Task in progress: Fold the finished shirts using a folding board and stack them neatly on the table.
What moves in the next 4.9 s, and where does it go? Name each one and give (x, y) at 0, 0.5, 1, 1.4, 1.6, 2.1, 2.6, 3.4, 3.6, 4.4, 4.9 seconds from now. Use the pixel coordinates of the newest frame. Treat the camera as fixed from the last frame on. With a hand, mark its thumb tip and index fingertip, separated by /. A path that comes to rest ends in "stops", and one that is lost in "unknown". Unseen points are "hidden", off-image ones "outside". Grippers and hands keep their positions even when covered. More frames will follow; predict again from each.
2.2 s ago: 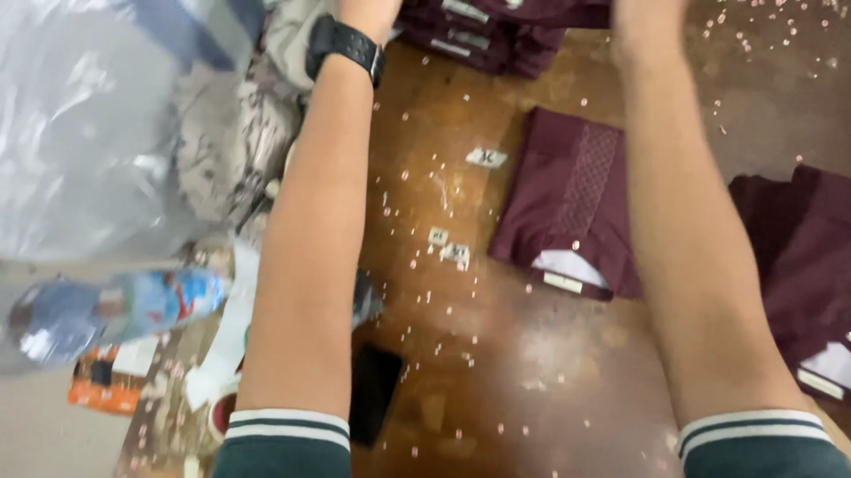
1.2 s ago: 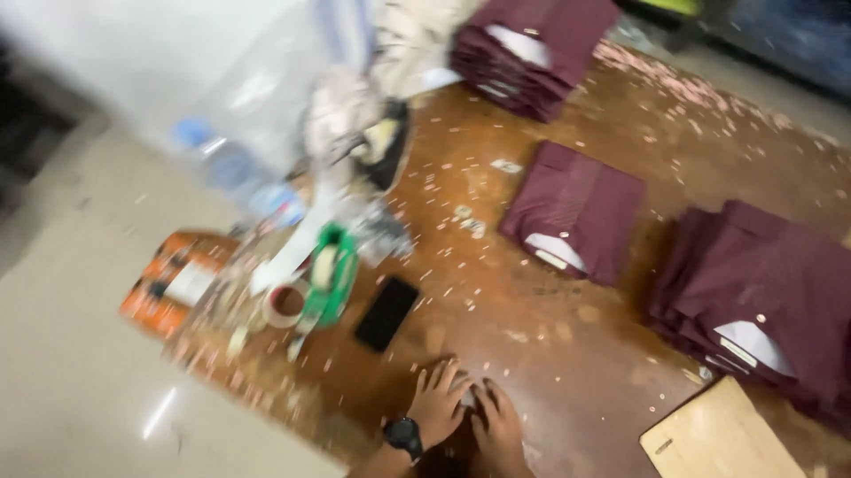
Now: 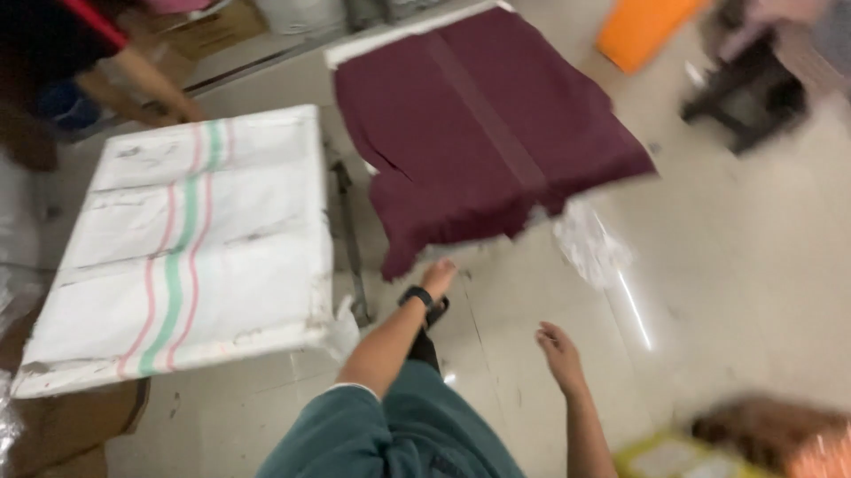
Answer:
maroon shirt with patterned stripe: (485, 126) (494, 124) (525, 183) (587, 318) (610, 451) outside outside outside outside outside outside
left hand: (456, 272)/(451, 267) (465, 261)/(470, 276) (463, 271)/(479, 289) (512, 349)/(515, 354) (544, 382)/(538, 390) outside outside outside outside outside outside
right hand: (542, 343)/(541, 332) (594, 178)/(589, 179) (645, 314)/(649, 307) outside outside outside unknown

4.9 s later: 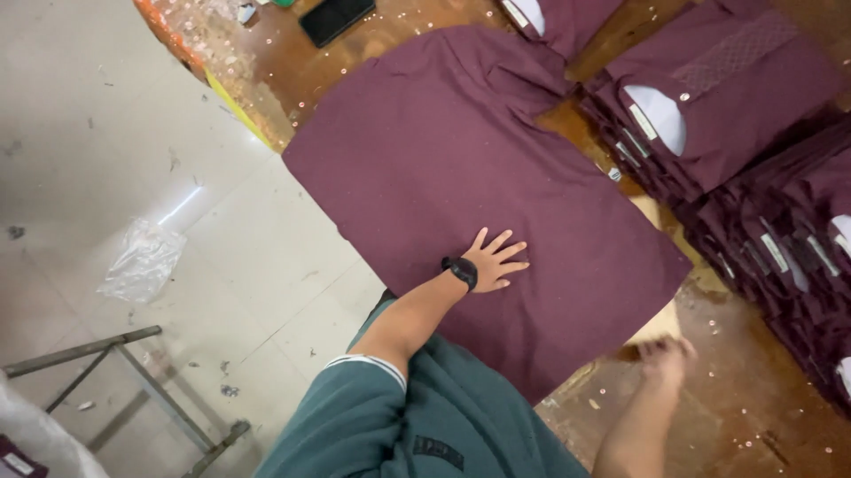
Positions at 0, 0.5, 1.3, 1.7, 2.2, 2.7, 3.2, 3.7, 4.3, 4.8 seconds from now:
maroon shirt with patterned stripe: (479, 206) (479, 206) (479, 206) (479, 206) (479, 206) (471, 235) (480, 219) (497, 217) (506, 214) (506, 214)
wooden folding board: (654, 319) (559, 257) (401, 153) (385, 127) (401, 112) stops
left hand: (507, 282)/(527, 264) (492, 263)/(505, 246) (307, 116)/(314, 113) (308, 102)/(311, 89) (267, 116)/(272, 113) (269, 221)/(277, 217) (347, 96)/(350, 78) (395, 204)/(415, 191) (412, 203)/(432, 192) (451, 106)/(453, 90)
right hand: (667, 338)/(679, 340) (673, 355)/(679, 358) (475, 176)/(486, 174) (430, 209)/(446, 199) (471, 401)/(466, 409) (439, 368)/(439, 346) (550, 409)/(549, 412) (395, 264)/(417, 249) (526, 332)/(545, 332) (626, 282)/(645, 280)

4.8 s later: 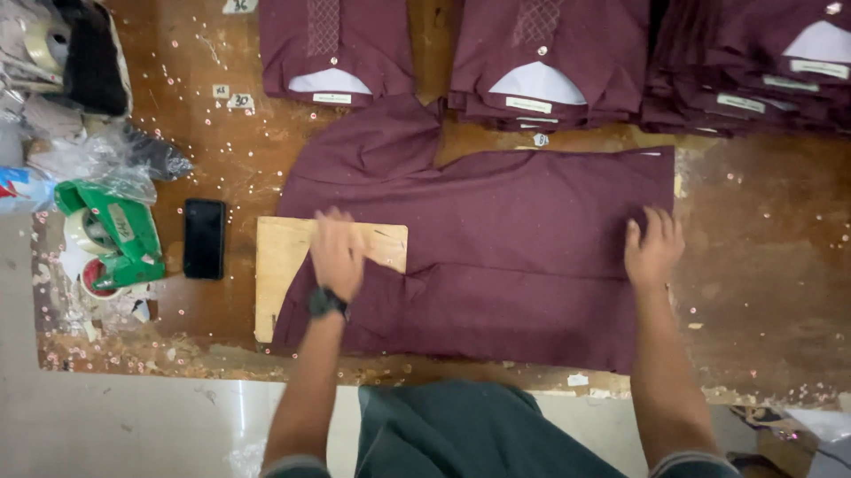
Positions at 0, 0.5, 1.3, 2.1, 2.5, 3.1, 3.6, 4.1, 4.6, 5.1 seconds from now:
maroon shirt with patterned stripe: (485, 252) (477, 253) (461, 311) (467, 307) (467, 307) (470, 324) (482, 328) (486, 324) (476, 315) (431, 314)
left hand: (361, 236)/(350, 222) (330, 163)/(322, 167) (367, 286)/(355, 260) (442, 324)/(438, 301) (587, 357)/(584, 327) (546, 337)/(534, 333) (514, 337)/(512, 341) (461, 417)/(453, 413) (639, 371)/(650, 344) (505, 351)/(493, 344)
right hand: (633, 222)/(646, 208) (627, 193)/(632, 181) (525, 315)/(538, 288) (556, 296)/(564, 273) (715, 304)/(737, 289) (656, 282)/(665, 256) (656, 294)/(667, 265) (659, 291)/(670, 265) (652, 272)/(660, 248) (557, 299)/(550, 288)

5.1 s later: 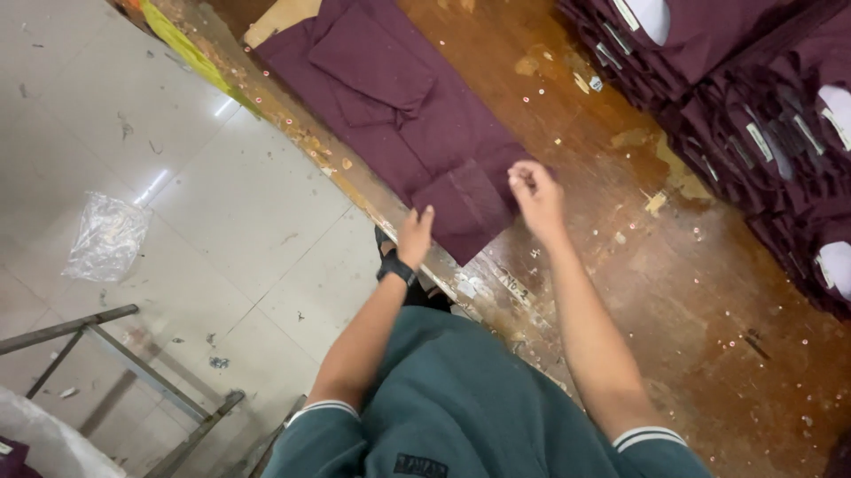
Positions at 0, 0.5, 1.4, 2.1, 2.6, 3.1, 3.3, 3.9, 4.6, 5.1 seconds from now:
maroon shirt with patterned stripe: (406, 126) (398, 118) (307, 26) (292, 5) (341, 48) (362, 61) (363, 65) (348, 50) (352, 42) (349, 62)
wooden folding board: (282, 19) (282, 19) (282, 19) outside (372, 138) (391, 138) (390, 146) (384, 159) (470, 260) (527, 172)
left hand: (434, 206)/(424, 210) (430, 233)/(415, 204) (270, 45)/(284, 71) outside/(217, 14) (289, 143)/(289, 120) (312, 124)/(307, 122) (318, 132)/(313, 129) (285, 48)/(281, 32) (301, 27)/outside (306, 99)/(293, 99)
right hand: (514, 180)/(516, 168) (507, 232)/(496, 202) outside outside (442, 107)/(426, 86) (438, 86)/(450, 76) (414, 90)/(435, 87) (413, 172)/(407, 173) (482, 310)/(483, 311) (403, 68)/(426, 71)

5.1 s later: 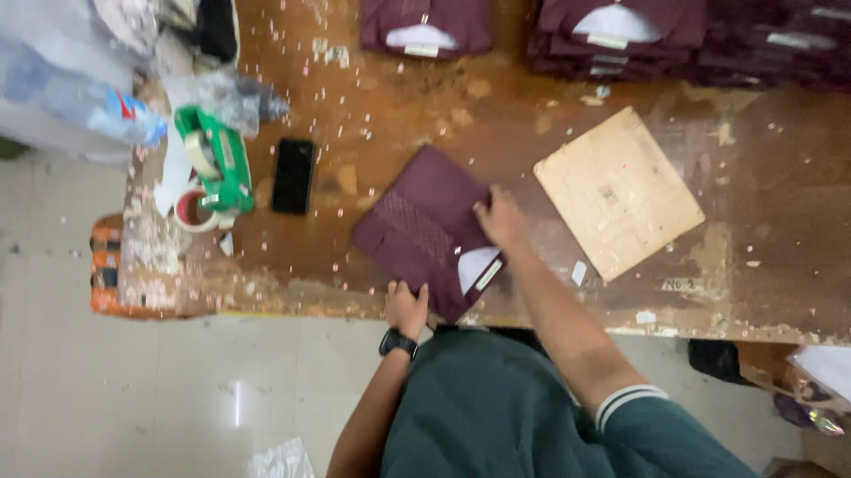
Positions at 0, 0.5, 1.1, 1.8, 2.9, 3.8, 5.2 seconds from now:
maroon shirt with patterned stripe: (432, 232) (535, 252) outside outside hidden hidden hidden
left hand: (423, 284)/(409, 290) (506, 262)/(494, 234) outside (738, 75)/(733, 55) outside outside (732, 430)/(729, 430)
right hand: (478, 205)/(491, 191) (579, 248)/(574, 243) outside outside outside outside outside

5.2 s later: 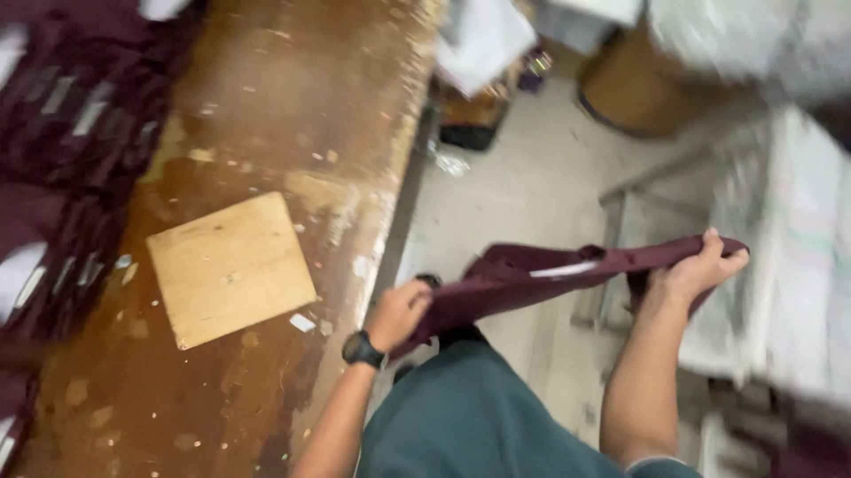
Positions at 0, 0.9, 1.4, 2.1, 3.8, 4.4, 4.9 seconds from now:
maroon shirt with patterned stripe: (545, 275) (160, 320) (154, 424) (166, 396) (201, 388) stops
wooden folding board: (231, 270) (231, 270) (231, 270) hidden hidden outside outside
left hand: (426, 296)/(430, 293) outside outside (184, 439)/(161, 437) (224, 439)/(202, 436) outside outside
right hand: (711, 232)/(728, 238) outside/(35, 469) (254, 283)/(247, 255) (257, 302)/(239, 289) unknown

